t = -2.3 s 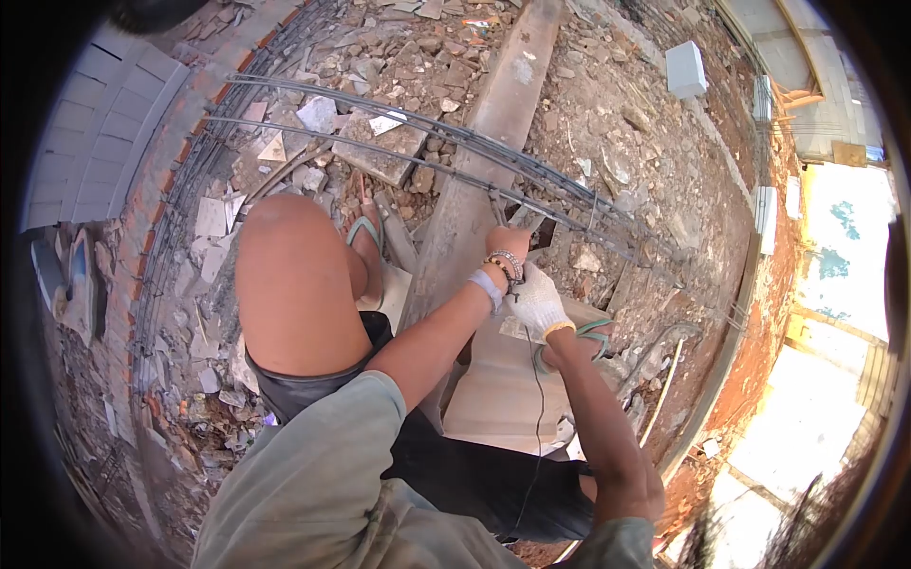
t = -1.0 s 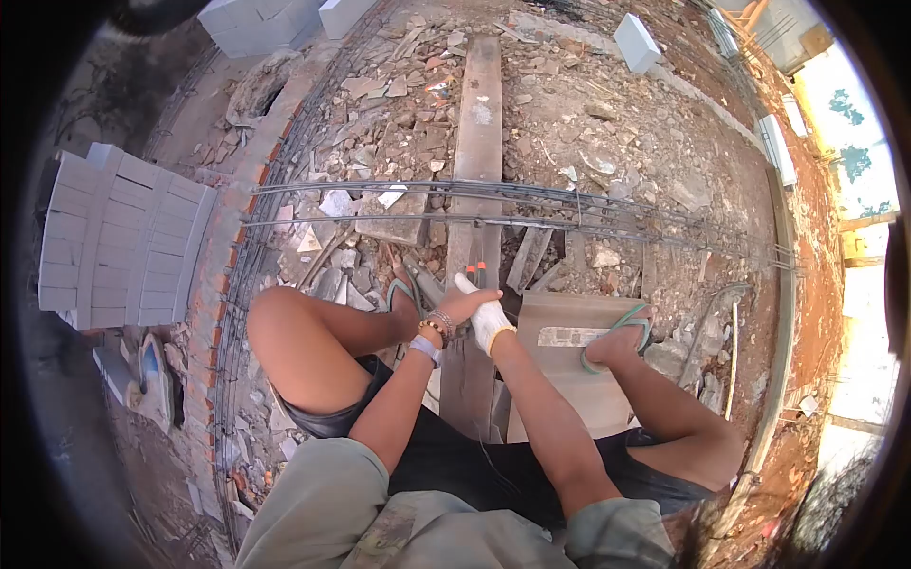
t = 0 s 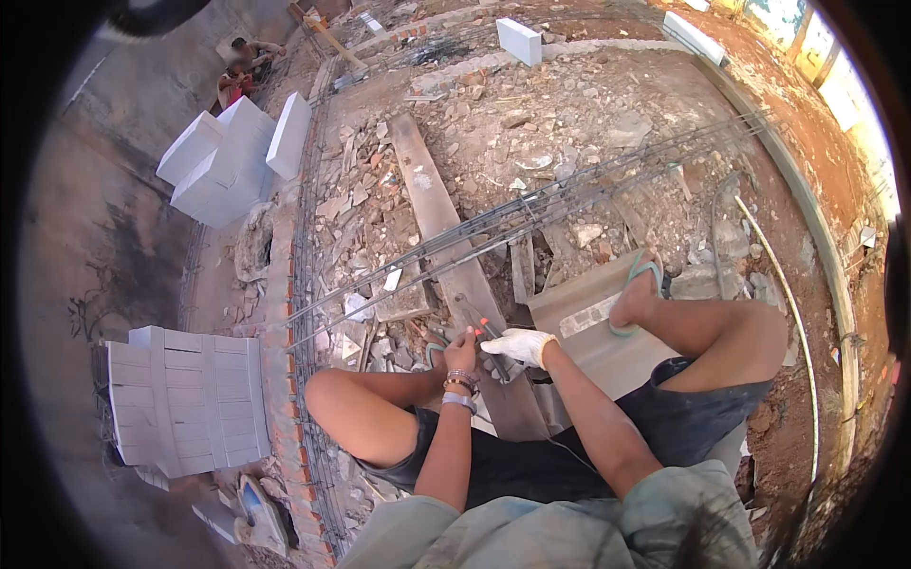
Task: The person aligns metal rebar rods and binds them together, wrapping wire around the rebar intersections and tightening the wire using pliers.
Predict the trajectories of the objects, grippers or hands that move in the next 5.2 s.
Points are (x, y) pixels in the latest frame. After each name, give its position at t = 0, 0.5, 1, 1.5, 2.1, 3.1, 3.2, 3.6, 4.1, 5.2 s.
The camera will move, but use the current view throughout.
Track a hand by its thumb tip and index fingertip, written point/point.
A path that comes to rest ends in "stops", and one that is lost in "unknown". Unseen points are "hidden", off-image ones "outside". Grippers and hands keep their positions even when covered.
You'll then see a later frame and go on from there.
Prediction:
long steel rebar bundle: (505, 223) (505, 223) (505, 223) (505, 223) (505, 223) (506, 248) (509, 247) (505, 237) (507, 241) (499, 241)
thin black binding wire: (562, 447) (561, 451) (559, 445) (544, 451) (573, 435) hidden hidden hidden hidden hidden
left hand: (471, 327)/(478, 331) (461, 321)/(473, 322) (457, 332)/(455, 324) (436, 331)/(449, 333) (511, 309)/(514, 303) (447, 262)/(437, 269) (449, 252)/(435, 267) (436, 229)/(426, 246) (431, 234)/(424, 247) (437, 259)/(429, 246)
right hand: (483, 347)/(487, 361) (481, 362)/(485, 369) (484, 361)/(478, 354) (492, 363)/(503, 350) (505, 314)/(519, 330) (561, 196)/(550, 206) (560, 198)/(553, 209) (542, 189)/(542, 190) (545, 197)/(548, 196) (493, 235)/(496, 251)

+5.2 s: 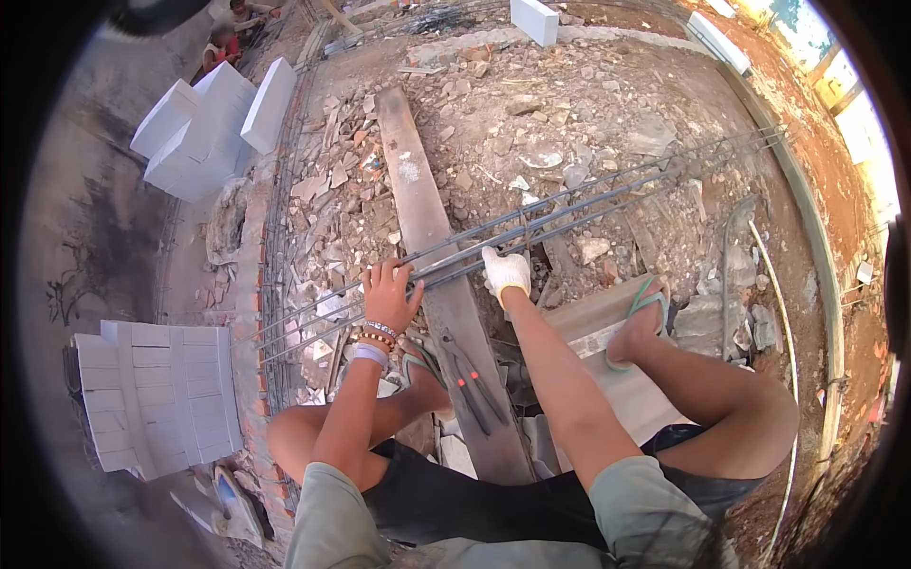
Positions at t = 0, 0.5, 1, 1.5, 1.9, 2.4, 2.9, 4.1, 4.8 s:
long steel rebar bundle: (491, 242) (495, 240) (492, 237) (490, 241) (484, 241) (476, 248) (438, 264) (449, 257) (453, 257)
left hand: (419, 284)/(409, 267) (421, 311)/(413, 271) (433, 287)/(416, 277) (427, 286)/(418, 281) (417, 285)/(412, 283) (370, 307)/(372, 299) (346, 327)/(349, 321) (329, 302)/(321, 312) (337, 310)/(344, 299)
right hand: (488, 250)/(489, 267) (492, 250)/(502, 258) (484, 246)/(480, 263) (497, 282)/(492, 292) (510, 263)/(506, 268) (497, 269)/(497, 270) (486, 256)/(484, 261) (468, 230)/(456, 236) (501, 220)/(493, 223)

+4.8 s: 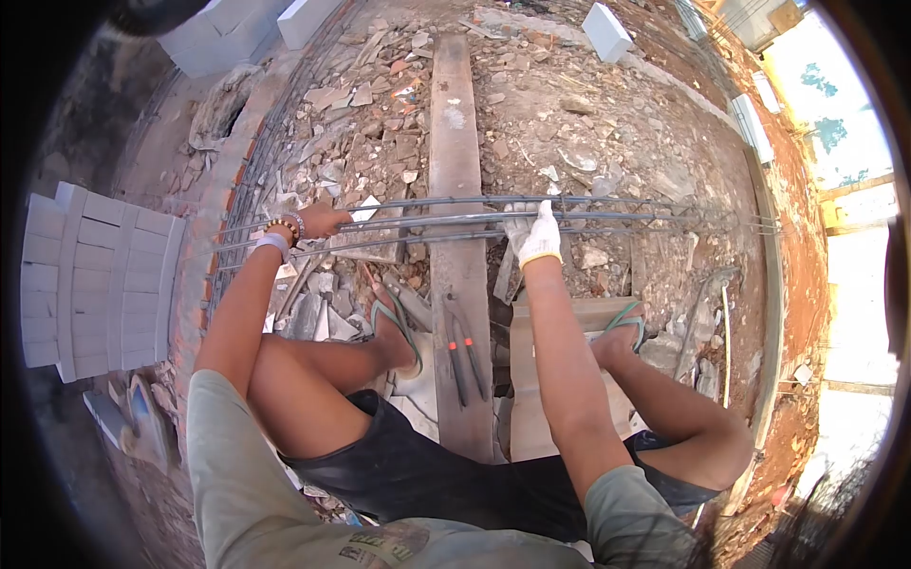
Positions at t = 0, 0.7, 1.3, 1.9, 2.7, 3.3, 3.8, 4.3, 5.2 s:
long steel rebar bundle: (498, 218) (492, 217) (504, 217) (439, 218) (459, 215) (487, 219) (500, 217) (504, 222) (518, 222)
left hand: (335, 232)/(347, 222) (331, 217)/(305, 238) (403, 219)/(370, 239) (401, 223)/(374, 232) (419, 226)/(398, 217) (424, 233)/(411, 224) (451, 231)/(432, 228) (450, 238)/(429, 231) (477, 244)/(453, 234)
right hand: (545, 201)/(533, 200) (549, 203)/(537, 206) (550, 203)/(532, 205) (562, 201)/(546, 201) (555, 205)/(536, 201) (552, 205)/(540, 207) (555, 210)/(542, 210) (559, 216)/(549, 218) (561, 217)/(550, 219)

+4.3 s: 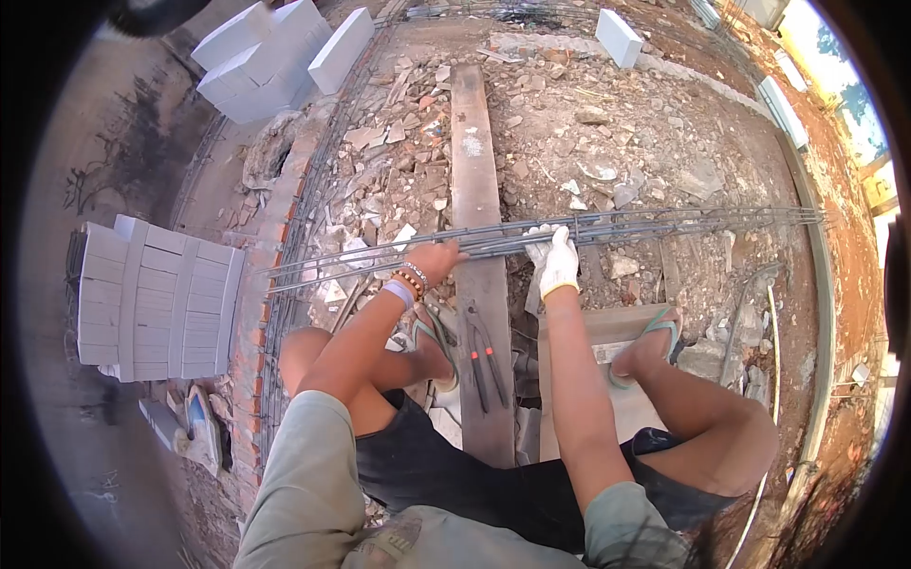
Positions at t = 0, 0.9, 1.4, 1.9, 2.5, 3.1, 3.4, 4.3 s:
long steel rebar bundle: (512, 238) (526, 236) (544, 233) (550, 229) (527, 232) (530, 233) (528, 236) (521, 237)
left hand: (464, 256)/(447, 251) (489, 259)/(468, 252) (537, 252)/(526, 230) (537, 244)/(530, 227) (536, 246)/(516, 237) (532, 246)/(517, 237) (530, 246)/(517, 236) (535, 240)/(514, 249)

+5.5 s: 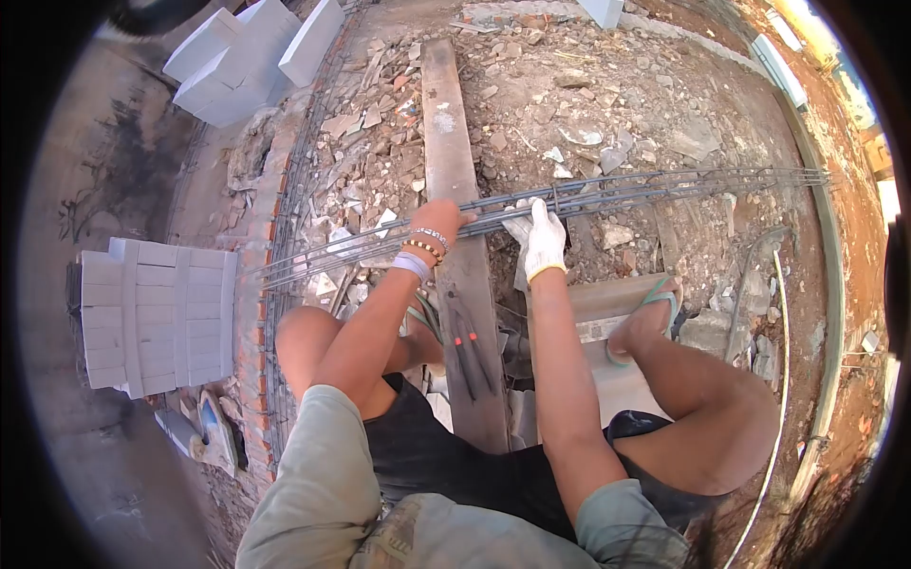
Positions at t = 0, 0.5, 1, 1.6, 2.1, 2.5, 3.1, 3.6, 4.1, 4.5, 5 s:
long steel rebar bundle: (498, 212) (512, 211) (473, 219) (477, 218) (495, 215) (493, 213) (474, 214) (486, 216) (494, 214) (506, 211) (515, 206)
thin black binding wire: hidden hidden hidden hidden hidden hidden hidden (507, 440) (513, 421) (519, 429) (518, 430)
left hand: (477, 219)/(449, 223) (471, 223)/(451, 225) (466, 223)/(452, 226) (472, 228)/(454, 229) (510, 226)/(492, 219) (512, 219)/(492, 219) (508, 223)/(496, 218) (507, 222)/(495, 219) (511, 218)/(493, 219) stops
right hand: (538, 200)/(532, 203) (539, 200)/(532, 204) (541, 197)/(529, 200) (539, 197)/(532, 199) (545, 200)/(533, 203) (539, 197)/(530, 200) (533, 237)/(535, 246) (492, 405)/(516, 414) (500, 327)/(503, 324) (499, 292)/(503, 291) (509, 318)/(509, 314)

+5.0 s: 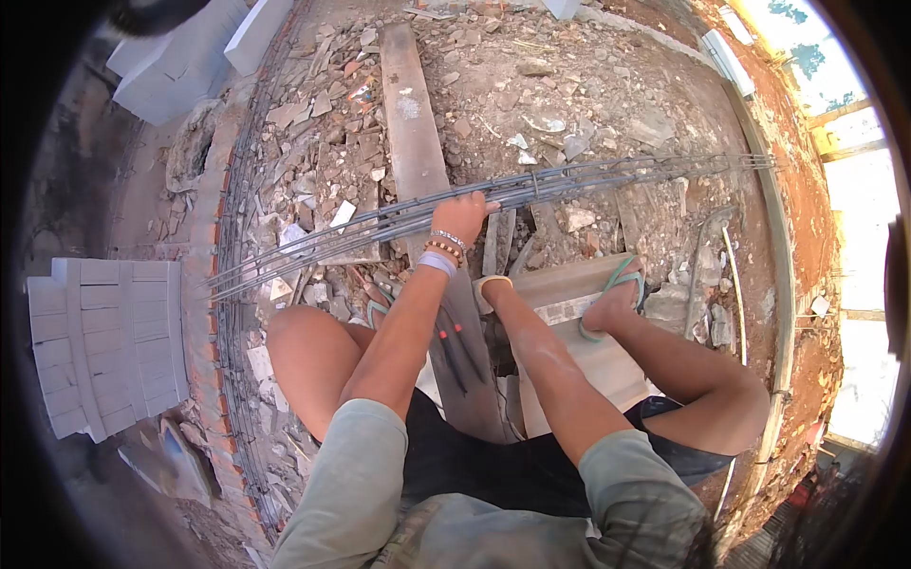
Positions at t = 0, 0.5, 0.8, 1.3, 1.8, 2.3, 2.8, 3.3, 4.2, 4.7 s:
long steel rebar bundle: (498, 193) (498, 196) (513, 194) (514, 196) (516, 194) (514, 192) (512, 192) (507, 194) (515, 194) (533, 185)
thin black binding wire: (507, 415) (508, 425) (516, 423) (533, 420) (564, 381) (564, 355) (572, 352) (540, 335) (554, 333) (551, 322)
left hand: (498, 207)/(473, 208) (496, 208)/(474, 206) (497, 206)/(474, 208) (497, 207)/(473, 209) (498, 207)/(473, 209) (497, 208)/(473, 211) (497, 208)/(474, 209) (496, 208)/(473, 210) (508, 205)/(478, 213) (541, 181)/(529, 170)
right hand: (484, 305)/(482, 301) (478, 286)/(480, 282) (478, 283)/(480, 288) (510, 287)/(516, 265) (559, 233)/(553, 223) (549, 210)/(545, 198) (552, 209)/(544, 197) (545, 200)/(535, 200) (551, 188)/(531, 191) (545, 186)/(529, 189)

